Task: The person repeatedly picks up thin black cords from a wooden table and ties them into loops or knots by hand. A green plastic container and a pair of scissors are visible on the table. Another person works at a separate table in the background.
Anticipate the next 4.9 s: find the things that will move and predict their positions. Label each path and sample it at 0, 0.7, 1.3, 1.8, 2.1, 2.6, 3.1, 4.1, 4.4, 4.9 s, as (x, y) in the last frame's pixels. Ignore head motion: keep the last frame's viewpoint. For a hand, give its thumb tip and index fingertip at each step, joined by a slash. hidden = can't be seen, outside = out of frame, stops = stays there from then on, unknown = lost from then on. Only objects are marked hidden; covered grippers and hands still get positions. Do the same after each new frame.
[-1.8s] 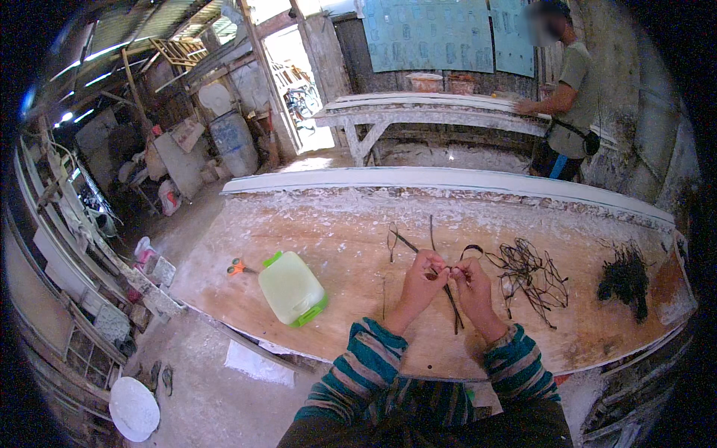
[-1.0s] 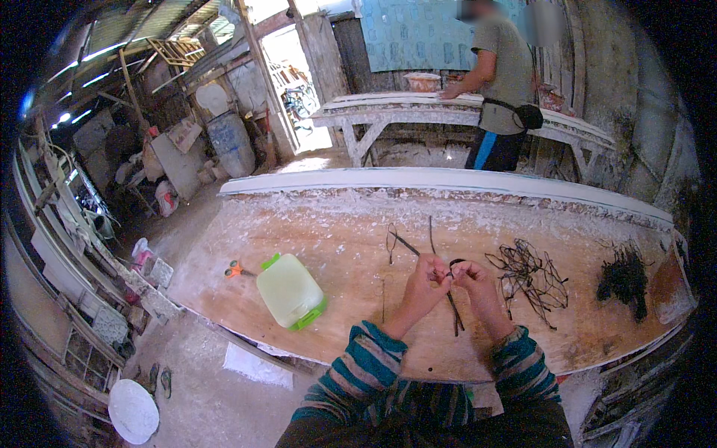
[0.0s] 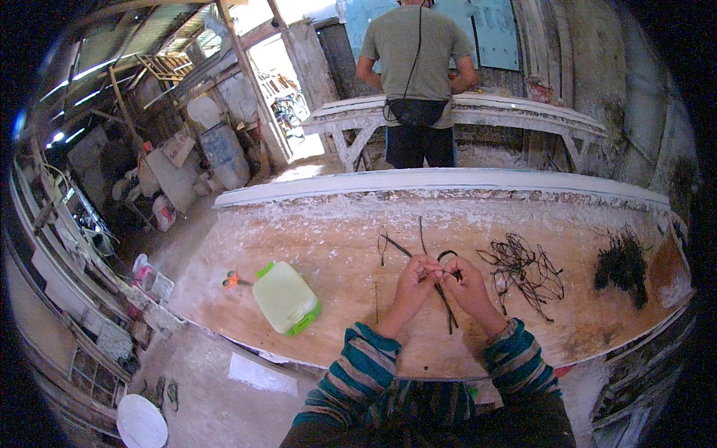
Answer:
thin black cord: (446, 253) (446, 255) (446, 257) (445, 256) (440, 260) (433, 274) (443, 257) (435, 286) (444, 298) (449, 300)
left hand: (439, 271)/(435, 262) (436, 272)/(437, 265) (432, 273)/(433, 265) (432, 275)/(434, 270) (433, 275)/(435, 275) (425, 272)/(427, 270) (423, 264)/(424, 263) (437, 277)/(438, 277) (438, 283)/(441, 288) (429, 288)/(439, 293)
right hand: (442, 275)/(448, 275) (446, 269)/(443, 270) (440, 275)/(440, 274) (440, 279)/(435, 273) (441, 278)/(436, 276) (439, 274)/(429, 272) (442, 274)/(445, 266) (443, 271)/(440, 266) (443, 275)/(440, 271) (445, 282)/(454, 279)

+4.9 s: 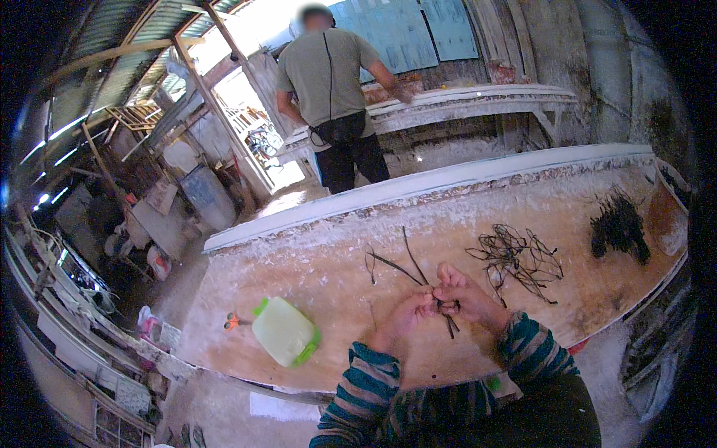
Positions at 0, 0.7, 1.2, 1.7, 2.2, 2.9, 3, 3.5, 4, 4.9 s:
thin black cord: (445, 305) (440, 268) (430, 271) (428, 279) (444, 286) (424, 270) (422, 273) (411, 288) (431, 276) (430, 265)
left hand: (423, 297)/(433, 299) (427, 285)/(423, 264) (413, 278)/(412, 268) (416, 273)/(416, 280) (443, 297)/(442, 301) (403, 271)/(400, 269) (398, 270)/(394, 267) (399, 274)/(400, 270) (423, 279)/(424, 277) (411, 275)/(409, 272)
right hand: (436, 289)/(445, 284) (442, 271)/(438, 262) (449, 264)/(442, 262) (443, 276)/(440, 276) (447, 279)/(442, 267) (444, 274)/(447, 270) (440, 279)/(442, 276) (426, 312)/(422, 309) (438, 284)/(446, 282) (453, 263)/(456, 259)

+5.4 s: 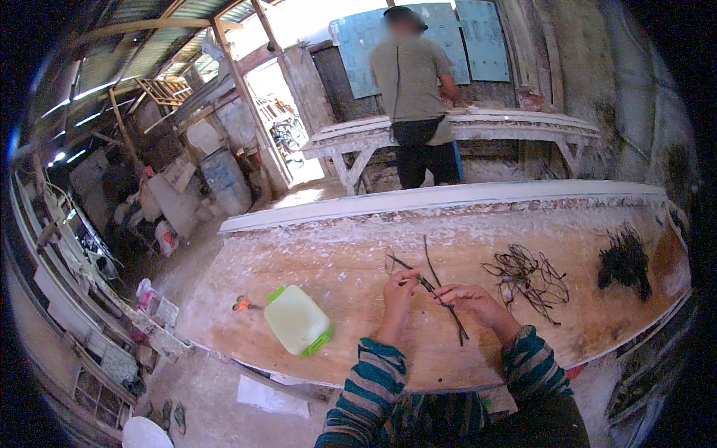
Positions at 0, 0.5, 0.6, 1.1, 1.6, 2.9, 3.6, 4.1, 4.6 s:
thin black cord: (428, 286) (449, 280) (452, 278) (459, 281) (427, 285) (462, 280) (426, 295) (458, 284) (472, 290)
left hand: (417, 278)/(417, 271) (437, 284)/(436, 283) (440, 287)/(439, 286) (452, 296)/(449, 297) (415, 275)/(414, 271) (453, 299)/(450, 300) (418, 278)/(418, 280) (446, 295)/(448, 296) (469, 310)/(470, 314)
right hand: (451, 303)/(443, 305) (456, 294)/(463, 292) (457, 288)/(465, 287) (471, 268)/(469, 269) (448, 302)/(445, 300) (471, 270)/(471, 267) (436, 321)/(434, 318) (461, 280)/(473, 281) (470, 267)/(466, 262)

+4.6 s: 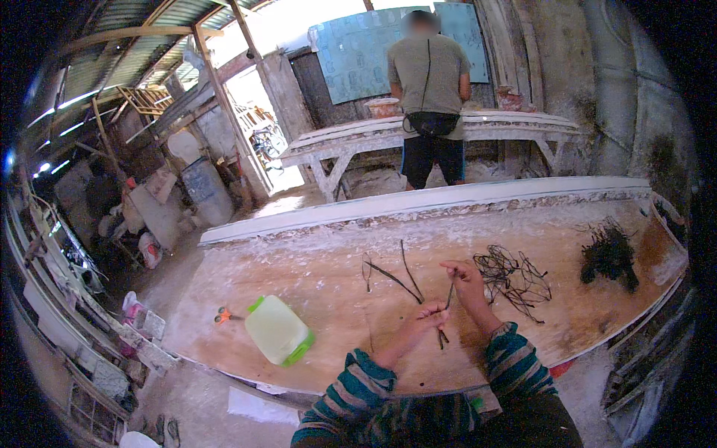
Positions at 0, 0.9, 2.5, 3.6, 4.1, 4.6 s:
thin black cord: (450, 293) (406, 305) (430, 283) (421, 287) (457, 267) (457, 267)
left hand: (447, 314)/(449, 318) (397, 284)/(396, 283) (410, 288)/(415, 289) (391, 276)/(394, 275) (398, 285)/(398, 279) (407, 293)/(410, 283)
right hand: (448, 270)/(444, 265) (415, 326)/(414, 323) (445, 279)/(450, 280) (438, 291)/(439, 290) (446, 298)/(447, 279) (437, 313)/(432, 294)

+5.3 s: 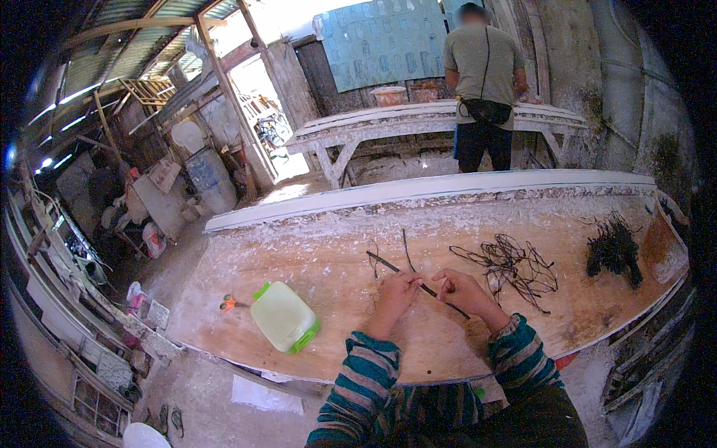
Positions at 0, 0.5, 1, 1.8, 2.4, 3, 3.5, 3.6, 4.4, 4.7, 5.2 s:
thin black cord: (422, 283) (424, 282) (426, 280) (453, 251) (425, 237) (429, 242) (427, 250) (424, 251) (430, 248) (409, 243) (396, 245)
left hand: (419, 282)/(419, 277) (419, 289)/(421, 281) (406, 273)/(407, 268) (407, 273)/(409, 269) (422, 276)/(422, 273) (427, 279)/(431, 278) (431, 282)/(433, 283) (429, 281)/(431, 283) (434, 284)/(437, 285) (422, 273)/(426, 274) (418, 271)/(422, 272)
right hand: (442, 298)/(436, 282) (439, 302)/(433, 287) (444, 293)/(446, 290) (505, 240)/(499, 232) (435, 286)/(433, 287) (434, 287)/(436, 285) (433, 285)/(437, 285) (435, 283)/(436, 279) (454, 272)/(446, 257) (437, 293)/(428, 284) (435, 283)/(433, 276)

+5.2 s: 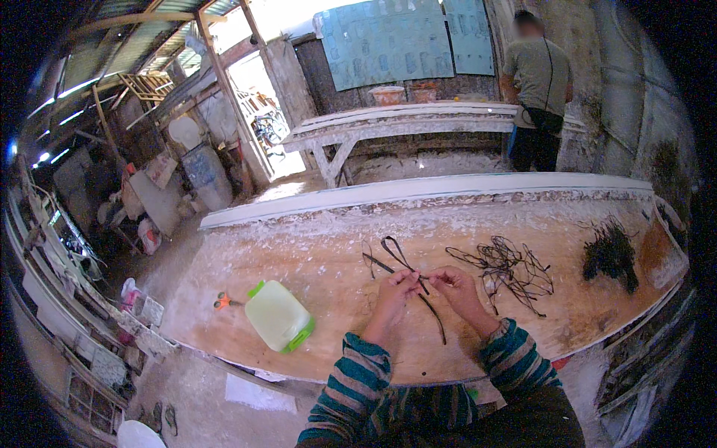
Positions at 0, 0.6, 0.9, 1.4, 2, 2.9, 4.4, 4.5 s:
thin black cord: (392, 245) (386, 246) (386, 246) (383, 250) (386, 251) (392, 253) (447, 242) (449, 242)

